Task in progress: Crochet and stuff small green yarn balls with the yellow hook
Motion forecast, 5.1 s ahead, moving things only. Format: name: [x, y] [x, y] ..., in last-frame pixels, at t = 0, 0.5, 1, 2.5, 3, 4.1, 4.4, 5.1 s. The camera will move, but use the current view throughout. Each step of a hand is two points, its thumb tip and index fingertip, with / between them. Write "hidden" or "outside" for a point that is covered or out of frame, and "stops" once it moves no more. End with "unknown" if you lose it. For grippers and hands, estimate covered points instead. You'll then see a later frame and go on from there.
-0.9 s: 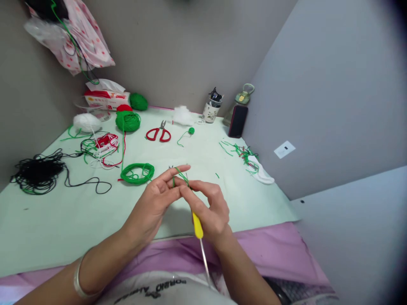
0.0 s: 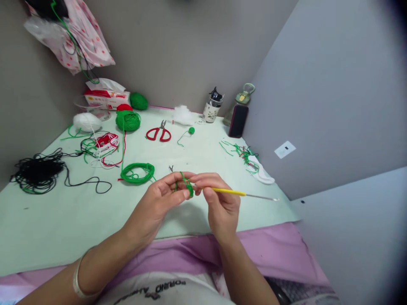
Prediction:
yellow-handled crochet hook: [231, 192] [226, 202] [233, 185] [231, 193] [232, 186] [231, 197] [234, 197] [211, 231]
small green crochet piece: [190, 191] [188, 184] [191, 188] [188, 187] [184, 185] [191, 189] [184, 182] [188, 185]
left hand: [193, 186]/[195, 174] [189, 181]/[192, 174] [194, 186]/[195, 168] [191, 185]/[192, 172] [186, 180]/[186, 168] [194, 186]/[194, 171] [186, 179]/[189, 172] [190, 184]/[189, 163]
right hand: [207, 186]/[197, 187] [202, 189]/[192, 186] [210, 182]/[200, 183] [202, 186]/[193, 186] [208, 182]/[198, 183] [198, 190]/[189, 185] [205, 188]/[196, 184] [196, 200]/[184, 193]

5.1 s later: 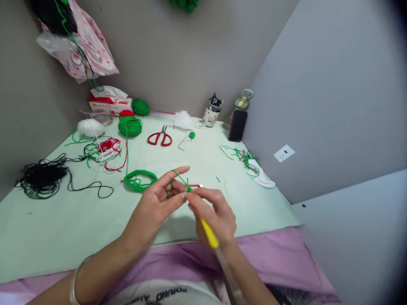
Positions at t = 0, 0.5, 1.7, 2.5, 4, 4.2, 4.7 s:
yellow-handled crochet hook: [211, 235] [228, 206] [231, 195] [228, 195] [237, 199] stops
left hand: [191, 189]/[189, 169] [194, 189]/[195, 175] [193, 188]/[195, 178] [194, 189]/[194, 176] [191, 190]/[192, 184] stops
right hand: [196, 205]/[185, 198] [198, 196]/[189, 189] [208, 191]/[199, 189] [202, 190]/[195, 188] [212, 193]/[202, 193] stops

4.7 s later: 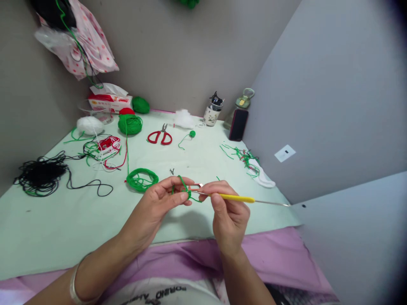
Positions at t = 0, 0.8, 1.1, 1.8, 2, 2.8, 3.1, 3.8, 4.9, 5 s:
yellow-handled crochet hook: [238, 198] [239, 198] [238, 197] [237, 198] [233, 199] [207, 231] [230, 195] [228, 218] [230, 197] [230, 197]
loose coil of green yarn: [142, 180] [142, 180] [142, 180] [142, 180] [142, 180] [142, 180] [146, 181] [152, 181] stops
left hand: [193, 192]/[195, 184] [194, 191]/[197, 184] [194, 192]/[197, 184] [193, 194]/[197, 187] [194, 194]/[197, 184] [195, 191]/[195, 175] [192, 189]/[191, 172] [190, 188]/[187, 174] [195, 189]/[194, 179] [197, 191]/[197, 182]
right hand: [214, 192]/[203, 193] [214, 193]/[205, 192] [213, 193]/[203, 192] [212, 193]/[202, 195] [208, 193]/[198, 194] [196, 201]/[189, 193] [208, 189]/[199, 189] [201, 201]/[191, 195] [207, 190]/[198, 189] [206, 190]/[198, 189]

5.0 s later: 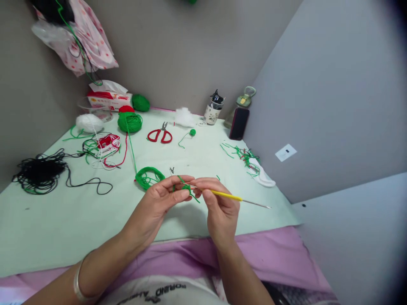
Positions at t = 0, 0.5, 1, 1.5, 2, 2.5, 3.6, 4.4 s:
yellow-handled crochet hook: [229, 196] [230, 193] [233, 203] [237, 195] [237, 195] [234, 196] [224, 208] [232, 197]
loose coil of green yarn: [150, 179] [150, 179] [150, 179] [150, 179] [150, 179] [150, 179] [160, 183] [159, 183]
right hand: [205, 189]/[196, 187] [206, 188]/[199, 187] [209, 190]/[201, 188] [214, 189]/[205, 189] [214, 189]/[204, 190] [211, 190]/[202, 191] [197, 198]/[189, 190] [208, 190]/[201, 189]

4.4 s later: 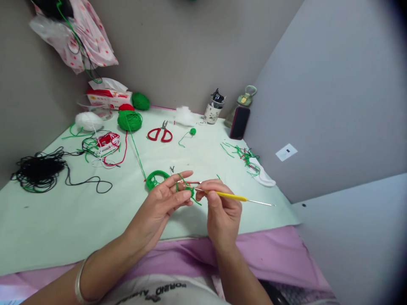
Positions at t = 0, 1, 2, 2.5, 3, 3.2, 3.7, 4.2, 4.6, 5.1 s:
yellow-handled crochet hook: [233, 197] [232, 221] [232, 229] [240, 205] [238, 198] [239, 198] [241, 204] [241, 206] [241, 207] [238, 202]
right hand: [209, 190]/[202, 189] [204, 202]/[197, 196] [205, 203]/[197, 197] [213, 196]/[206, 191] [216, 190]/[209, 190] [216, 191]/[209, 191] [215, 194]/[208, 192] stops

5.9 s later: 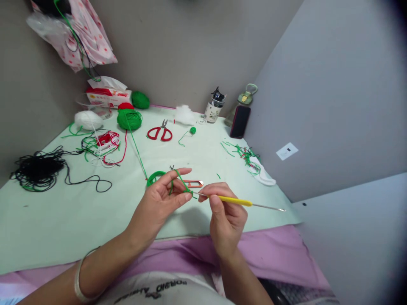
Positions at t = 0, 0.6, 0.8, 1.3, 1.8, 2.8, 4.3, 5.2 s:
yellow-handled crochet hook: [237, 201] [239, 199] [232, 195] [233, 192] [237, 217] [219, 229] [235, 195] [231, 199]
left hand: [194, 191]/[191, 170] [194, 188]/[197, 176] [198, 191]/[198, 177] [194, 189]/[193, 174] [194, 189]/[192, 175] [197, 190]/[198, 173] [194, 189]/[194, 172] [198, 194]/[200, 178]
right hand: [213, 193]/[202, 194] [215, 192]/[207, 190] [211, 189]/[203, 190] [215, 189]/[205, 189] [207, 202]/[198, 199] [199, 202]/[193, 196] [215, 191]/[206, 193] [210, 190]/[202, 190]

